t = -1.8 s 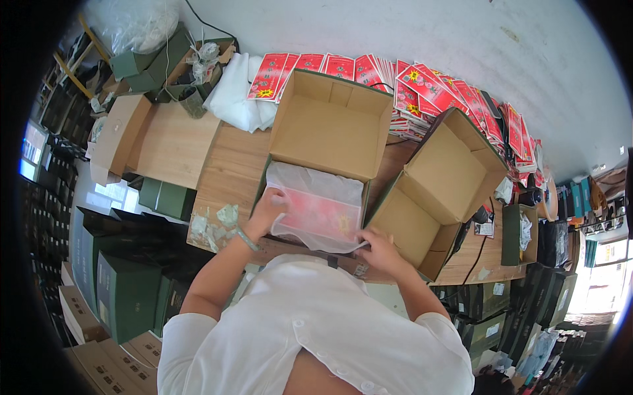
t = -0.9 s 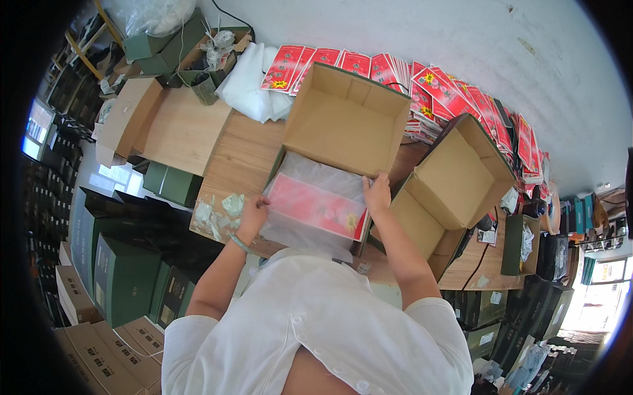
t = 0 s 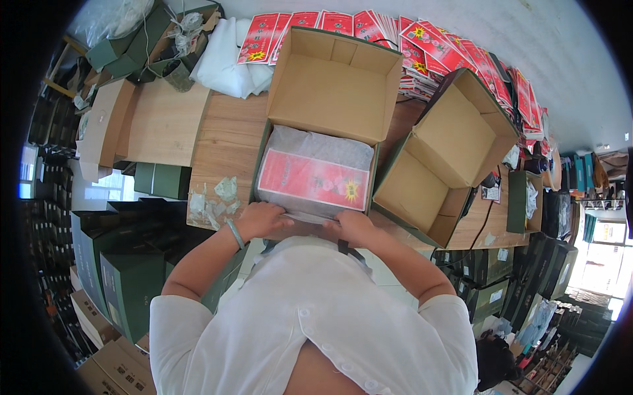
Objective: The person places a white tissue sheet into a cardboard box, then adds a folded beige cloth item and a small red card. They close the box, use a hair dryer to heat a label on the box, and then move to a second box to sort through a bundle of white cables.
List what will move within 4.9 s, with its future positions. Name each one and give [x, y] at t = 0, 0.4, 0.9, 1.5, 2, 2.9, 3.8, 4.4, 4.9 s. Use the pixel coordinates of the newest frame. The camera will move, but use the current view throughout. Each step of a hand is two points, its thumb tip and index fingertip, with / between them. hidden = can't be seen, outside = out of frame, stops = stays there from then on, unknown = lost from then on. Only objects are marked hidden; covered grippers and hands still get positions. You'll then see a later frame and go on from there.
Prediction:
green shoebox with mountain print: [323, 133] [323, 133] [323, 133] [319, 125] [298, 159] [267, 145] [283, 145] stops
green shoebox with white labels: [443, 161] [443, 161] [443, 161] [443, 161] [443, 161] [443, 161] [408, 190] [422, 179] [421, 150]
left hand: [289, 223]/[279, 216] [282, 223]/[269, 214] [278, 220]/[265, 214] [253, 198]/[252, 200] [215, 176]/[226, 172] [217, 156]/[202, 147] [345, 178]/[340, 179] [361, 189]/[355, 189] [417, 162]/[389, 129]
right hand: [326, 227]/[338, 227] [328, 230]/[345, 228] [336, 233]/[349, 228] [369, 112]/[370, 109] [361, 166]/[367, 159] [403, 173]/[402, 170] [451, 226]/[449, 221] [451, 225]/[451, 216] [461, 197]/[469, 191]

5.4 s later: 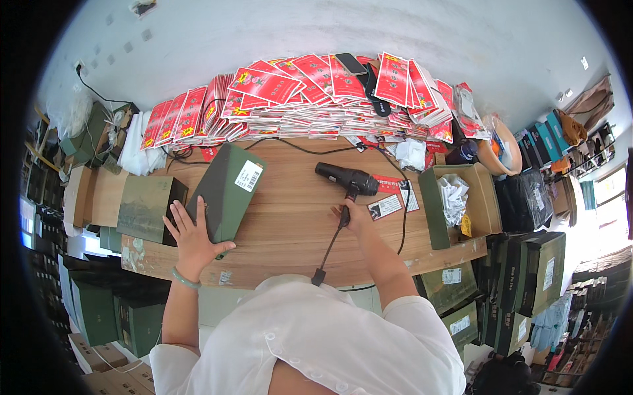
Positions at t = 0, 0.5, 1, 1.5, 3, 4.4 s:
green shoebox with white labels: [225, 196] [241, 194] [243, 201] [231, 205] [240, 212] [237, 209]
black hair dryer: [351, 181] [381, 197] [335, 236] [317, 254] [323, 262] [314, 237]
white barcode label: [248, 176] [268, 185] [276, 200] [273, 208] [278, 211] [270, 211]
left hand: [233, 245]/[198, 195] [232, 244]/[219, 193] [234, 246]/[227, 195] [235, 249]/[224, 197] [232, 238]/[221, 197] [231, 232]/[216, 193]
right hand: [342, 203]/[341, 205] [366, 239]/[371, 240] [337, 278]/[338, 280] [314, 297]/[331, 288] [322, 302]/[336, 296] [317, 283]/[331, 278]

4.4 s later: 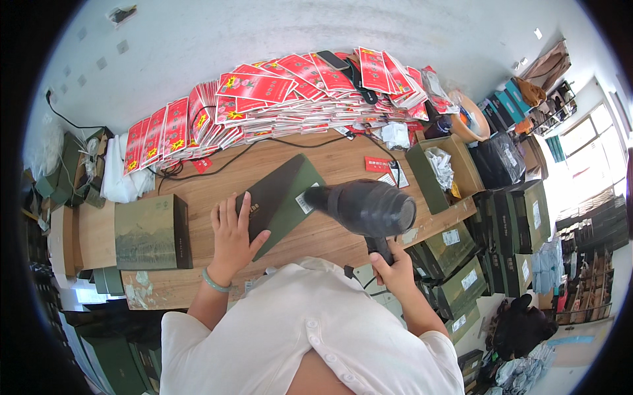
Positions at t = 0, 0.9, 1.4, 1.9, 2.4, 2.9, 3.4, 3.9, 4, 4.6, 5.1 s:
black hair dryer: [368, 207] [374, 199] [368, 200] [363, 210] [369, 221] [369, 222] [378, 207] [370, 199] [367, 203] [362, 216] [367, 223]
right hand: [368, 253]/[374, 248] [373, 244]/[378, 249] [368, 250]/[371, 247] [361, 258]/[370, 250] [367, 263]/[375, 256] [372, 269]/[375, 262] [375, 251]/[380, 252] [369, 246]/[375, 245] [367, 247]/[374, 247] [361, 261]/[370, 252] [368, 270]/[374, 262]

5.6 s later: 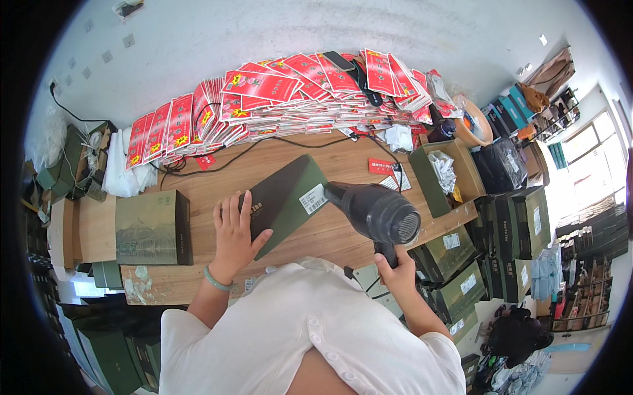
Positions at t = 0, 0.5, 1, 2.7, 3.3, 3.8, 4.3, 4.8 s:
green shoebox with white labels: [282, 202] [281, 204] [278, 203] [289, 217] stops
black hair dryer: [380, 212] [366, 212] [368, 215] [353, 184] stops
white barcode label: [314, 199] [317, 189] [311, 197] [321, 217] [325, 220] stops
left hand: [271, 231]/[247, 193] [270, 231]/[246, 194] [263, 228]/[242, 192] [280, 262]/[272, 216] [284, 265]/[277, 220] [289, 260]/[276, 219] [288, 264]/[277, 219] [290, 260]/[286, 221]
right hand: [373, 256]/[378, 249] [365, 258]/[372, 248] [366, 260]/[371, 252] [333, 205]/[332, 193] [336, 207]/[328, 198] [337, 208]/[338, 203] [341, 218]/[341, 213] [340, 220]/[342, 215]

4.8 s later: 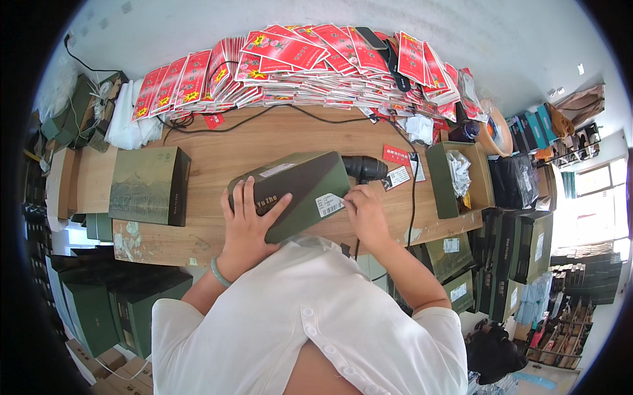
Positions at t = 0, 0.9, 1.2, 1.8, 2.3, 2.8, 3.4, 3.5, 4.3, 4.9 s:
white barcode label: [329, 204] [332, 199] [331, 198] [330, 195] stops
right hand: [345, 204]/[349, 199] [346, 203]/[350, 201] [341, 205]/[350, 194] [328, 197]/[349, 187] [326, 188]/[351, 164] [336, 186]/[358, 163] [343, 196]/[350, 188] [343, 196]/[350, 188] [338, 189]/[351, 186] [342, 194]/[349, 189]

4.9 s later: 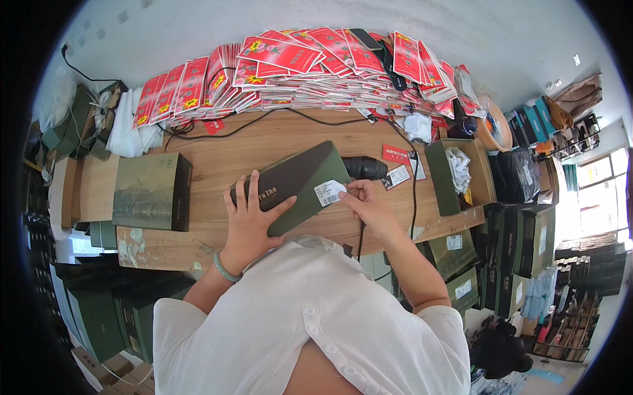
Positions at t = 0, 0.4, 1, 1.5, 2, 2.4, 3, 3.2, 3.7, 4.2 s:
green shoebox with white labels: [290, 188] [290, 188] [289, 188] [289, 188] [289, 189] [289, 187] [284, 183] [285, 184] [286, 243] [267, 364]
white barcode label: [329, 193] [329, 192] [327, 193] [328, 192] [329, 190] [329, 187] [322, 185] [323, 185] [316, 231] [284, 350]
right hand: [341, 193]/[349, 188] [338, 197]/[347, 186] [336, 191]/[343, 183] [334, 188]/[342, 184] [328, 189]/[343, 172] [319, 191]/[343, 164] [329, 175]/[334, 168] [315, 192]/[336, 169] [314, 231]/[324, 199] [281, 343]/[267, 324]

